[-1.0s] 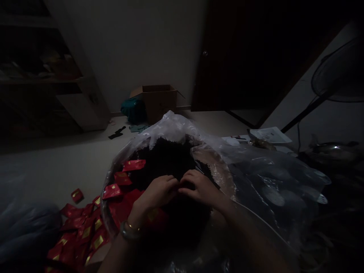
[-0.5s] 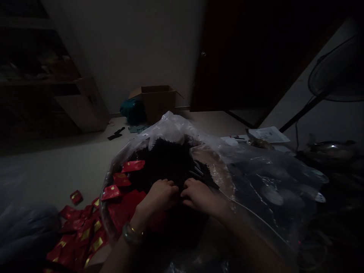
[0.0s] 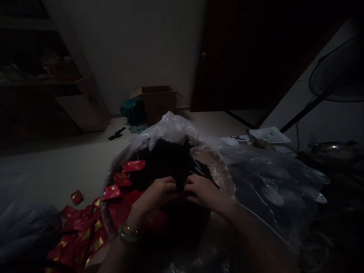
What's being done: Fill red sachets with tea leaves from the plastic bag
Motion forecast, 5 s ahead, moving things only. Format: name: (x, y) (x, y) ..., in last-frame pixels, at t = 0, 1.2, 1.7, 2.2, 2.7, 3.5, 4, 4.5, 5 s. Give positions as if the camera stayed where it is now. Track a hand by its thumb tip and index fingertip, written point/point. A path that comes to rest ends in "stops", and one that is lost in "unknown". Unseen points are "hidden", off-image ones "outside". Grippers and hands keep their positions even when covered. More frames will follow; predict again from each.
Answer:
red sachet with gold label: (180, 197) (178, 200) (178, 196) (178, 197) (178, 200) (176, 186) (177, 186) (178, 192) (178, 191)
black corded heat-sealing clamp: (202, 171) (202, 171) (202, 171) (202, 171) (202, 171) (201, 171) (196, 165) (186, 180) (185, 179)
left hand: (179, 193)/(179, 195) (180, 188)/(179, 190) (176, 180)/(177, 182) (178, 182)/(179, 185) (183, 183)/(181, 184) (188, 187)/(185, 183) (187, 188)/(185, 184) (191, 190)/(189, 185) (191, 190)/(189, 185)
right hand: (186, 197)/(184, 195) (182, 195)/(180, 198) (182, 184)/(180, 179) (181, 182)/(181, 183) (180, 181)/(181, 183) (201, 183)/(200, 169) (196, 165)/(193, 169) (184, 184)/(182, 181) (186, 185)/(183, 178)

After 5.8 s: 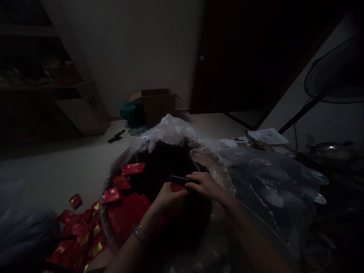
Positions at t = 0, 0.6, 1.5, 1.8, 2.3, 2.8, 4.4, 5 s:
red sachet with gold label: (177, 194) (175, 203) (174, 198) (174, 201) (174, 201) (176, 197) (161, 230) (161, 230)
black corded heat-sealing clamp: (183, 180) (182, 182) (184, 179) (184, 181) (182, 182) (191, 171) (196, 175) (204, 181)
left hand: (190, 191)/(186, 186) (179, 177)/(178, 185) (185, 190)/(183, 186) (186, 190)/(182, 187) (186, 188)/(183, 188) (175, 174)/(177, 180) (147, 206)/(148, 193) (151, 198)/(151, 189)
right hand: (185, 184)/(182, 182) (183, 187)/(180, 183) (184, 181)/(181, 181) (184, 185)/(181, 181) (183, 184)/(181, 185) (189, 174)/(188, 172) (190, 182)/(190, 182) (164, 228)/(163, 218)

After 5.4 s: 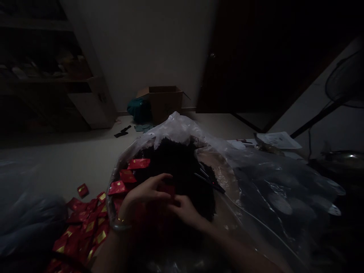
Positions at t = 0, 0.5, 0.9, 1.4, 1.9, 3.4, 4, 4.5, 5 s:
red sachet with gold label: (167, 196) (176, 192) (177, 194) (185, 179) (187, 180) (177, 178) (162, 168) stops
left hand: (169, 198)/(173, 179) (177, 186)/(175, 191) (179, 186)/(181, 190) (180, 183)/(179, 185) (182, 187)/(184, 176) (177, 184)/(176, 173) (168, 171)/(162, 163) stops
right hand: (166, 207)/(165, 206) (181, 184)/(179, 171) (184, 182)/(181, 181) (186, 180)/(184, 179) (182, 182)/(182, 189) (203, 163)/(188, 171) (176, 213)/(178, 174) (184, 209)/(183, 173) unknown

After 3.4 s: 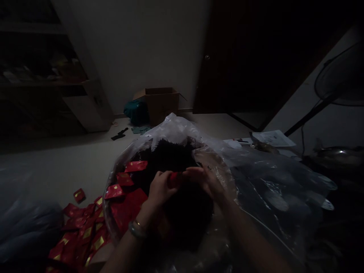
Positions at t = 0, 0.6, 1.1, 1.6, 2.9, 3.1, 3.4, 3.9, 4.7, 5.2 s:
red sachet with gold label: (174, 180) (159, 170) (159, 170) (159, 170) (181, 183) (181, 183) (179, 180) (169, 174) (176, 179) (181, 182)
left hand: (175, 185)/(174, 175) (166, 173)/(159, 165) (165, 172)/(158, 164) (165, 172)/(159, 165) (181, 190)/(180, 177) (182, 190)/(181, 176) (182, 186)/(178, 173) (175, 178)/(167, 167) (178, 184)/(174, 171) (180, 188)/(180, 175)
right hand: (200, 164)/(185, 172) (175, 215)/(176, 176) (182, 211)/(181, 174) unknown

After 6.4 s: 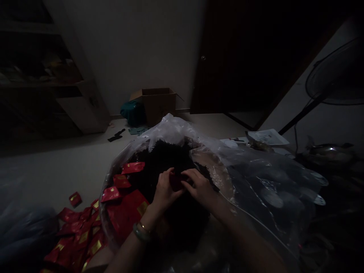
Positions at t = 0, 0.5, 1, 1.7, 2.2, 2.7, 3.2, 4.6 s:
red sachet with gold label: (176, 182) (178, 186) (175, 178) (175, 181) (178, 186) (179, 188) (182, 189) (182, 191)
left hand: (180, 187)/(174, 169) (177, 187)/(176, 183) (168, 177)/(170, 178) (169, 180)/(171, 181) (170, 184)/(172, 185) (176, 187)/(180, 188) (179, 189)/(181, 190) (177, 186)/(179, 189)
right hand: (183, 182)/(179, 174) (185, 180)/(180, 181) (187, 178)/(182, 174) (194, 205)/(188, 187) (193, 203)/(186, 191) (195, 178)/(189, 169) (189, 180)/(182, 177) (186, 188)/(185, 188)

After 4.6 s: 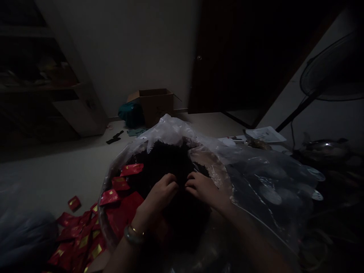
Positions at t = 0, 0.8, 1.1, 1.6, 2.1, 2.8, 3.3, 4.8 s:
red sachet with gold label: (181, 192) (181, 193) (181, 197) (181, 198) (175, 187) (179, 190) (179, 195) (178, 197)
black corded heat-sealing clamp: (203, 172) (203, 172) (203, 172) (203, 172) (196, 174) (187, 176) (185, 181) (184, 179)
left hand: (176, 187)/(178, 189) (174, 184)/(177, 184) (180, 182)/(176, 174) (185, 187)/(185, 183) (184, 186)/(180, 182) (188, 194)/(185, 188) stops
right hand: (185, 188)/(184, 188) (182, 184)/(177, 179) (181, 183)/(182, 185) (180, 180)/(180, 183) unknown

